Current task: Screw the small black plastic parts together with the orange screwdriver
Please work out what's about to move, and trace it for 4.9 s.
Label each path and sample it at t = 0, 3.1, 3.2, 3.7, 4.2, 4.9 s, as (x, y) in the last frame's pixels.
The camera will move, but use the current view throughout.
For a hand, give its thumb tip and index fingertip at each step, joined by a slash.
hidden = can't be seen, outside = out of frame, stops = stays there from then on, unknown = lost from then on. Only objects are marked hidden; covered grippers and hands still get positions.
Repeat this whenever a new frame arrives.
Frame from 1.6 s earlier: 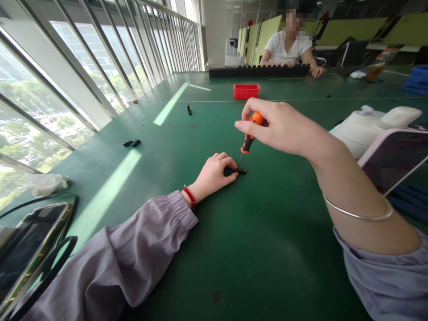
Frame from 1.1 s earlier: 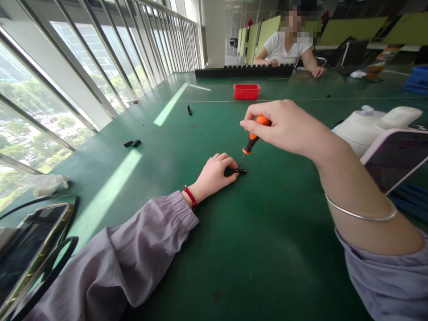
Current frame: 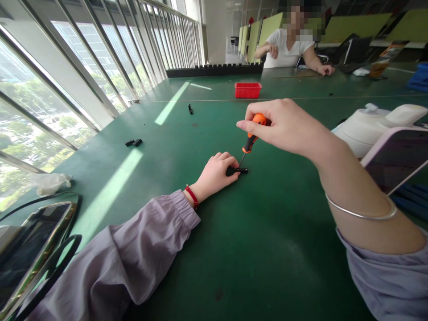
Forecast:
orange and black screwdriver: (251, 140) (325, 116) (278, 133) (264, 145) (287, 155) (289, 156)
right hand: (242, 128)/(248, 132) (298, 80)/(284, 95) (276, 99)/(271, 111) (253, 137)/(259, 138) (271, 154)/(272, 160) (273, 156)/(274, 160)

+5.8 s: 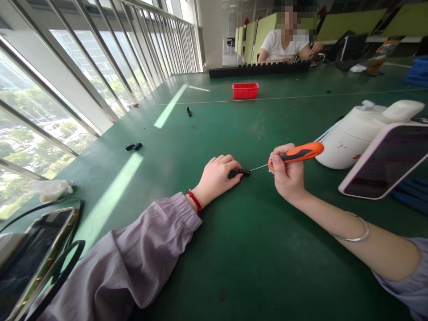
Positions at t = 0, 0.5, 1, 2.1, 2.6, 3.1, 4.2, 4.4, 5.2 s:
orange and black screwdriver: (288, 157) (288, 153) (282, 161) (260, 139) (256, 135) hidden (259, 138) stops
right hand: (271, 158)/(272, 162) (271, 152)/(274, 161) (264, 158)/(271, 164) (251, 119)/(255, 127) (247, 113)/(256, 126) unknown

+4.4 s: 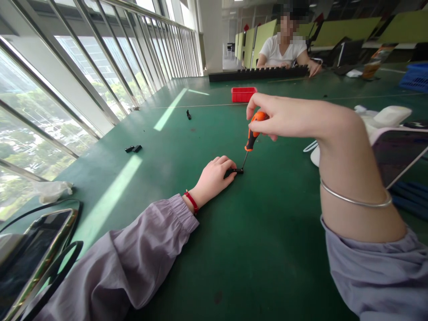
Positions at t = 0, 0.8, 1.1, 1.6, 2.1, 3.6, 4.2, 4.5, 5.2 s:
small black plastic part: (234, 171) (234, 170) (234, 171) (234, 171) (233, 172) (232, 170) (230, 163) stops
left hand: (235, 174)/(235, 172) (234, 174)/(236, 172) (234, 173)/(236, 172) (235, 174)/(237, 172) (234, 174)/(237, 172) (233, 173)/(232, 171) (229, 166)/(230, 165) stops
right hand: (243, 132)/(251, 127) (247, 124)/(255, 133) (244, 126)/(254, 135) (243, 124)/(251, 136) (253, 133)/(251, 136) (247, 128)/(252, 129) (244, 122)/(248, 121) (242, 117)/(248, 123) (241, 118)/(247, 123)

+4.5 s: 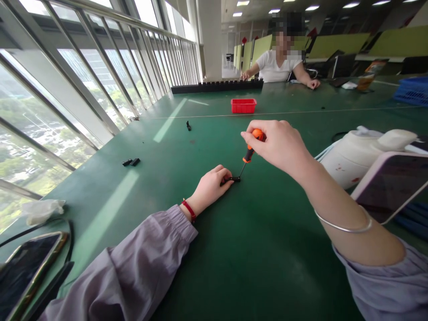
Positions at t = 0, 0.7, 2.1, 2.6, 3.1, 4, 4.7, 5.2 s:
orange and black screwdriver: (250, 153) (249, 155) (251, 156) (250, 156) (248, 157) (262, 170) (263, 178) (248, 164)
right hand: (244, 137)/(250, 143) (243, 139)/(249, 143) (240, 143)/(247, 144) (245, 141)/(247, 140) (242, 147)/(243, 143) (251, 163)/(264, 171) (261, 185)/(255, 183) (240, 179)/(241, 170)

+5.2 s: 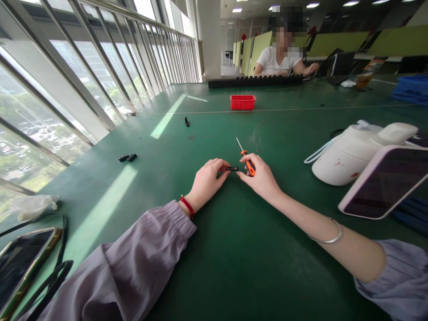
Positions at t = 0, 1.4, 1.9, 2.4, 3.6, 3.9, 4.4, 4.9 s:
orange and black screwdriver: (247, 160) (242, 167) (241, 167) (242, 167) (241, 168) (240, 167) (259, 178) (255, 191)
right hand: (239, 174)/(240, 165) (238, 177)/(237, 175) (236, 177)/(237, 175) (236, 177)/(238, 175) (238, 177)/(238, 176) (238, 177)/(238, 176) (253, 183)/(254, 177) (250, 195)/(252, 192)

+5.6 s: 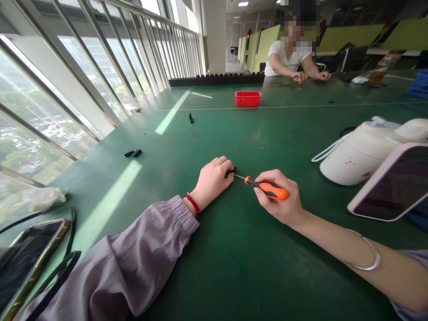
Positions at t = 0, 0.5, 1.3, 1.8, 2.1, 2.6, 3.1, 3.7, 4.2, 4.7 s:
orange and black screwdriver: (261, 185) (260, 190) (260, 191) (261, 191) (263, 179) (257, 174) (258, 174) (256, 177) stops
small black plastic part: (231, 172) (231, 172) (231, 172) (231, 172) (231, 171) (240, 177) (240, 175) (235, 176) (233, 171) (232, 170)
left hand: (230, 174)/(231, 174) (230, 174)/(231, 175) (230, 174)/(231, 174) (230, 173)/(231, 174) (231, 172)/(232, 172) (242, 179)/(243, 178) (242, 178)/(243, 177) (239, 182)/(239, 181) (235, 179)/(235, 178) (235, 178)/(235, 178)
right hand: (255, 190)/(258, 186) (254, 190)/(262, 172) (253, 191)/(262, 171) (255, 192)/(251, 187) (255, 183)/(250, 178) (249, 180)/(247, 175) (250, 179)/(248, 177) (247, 181)/(247, 178) stops

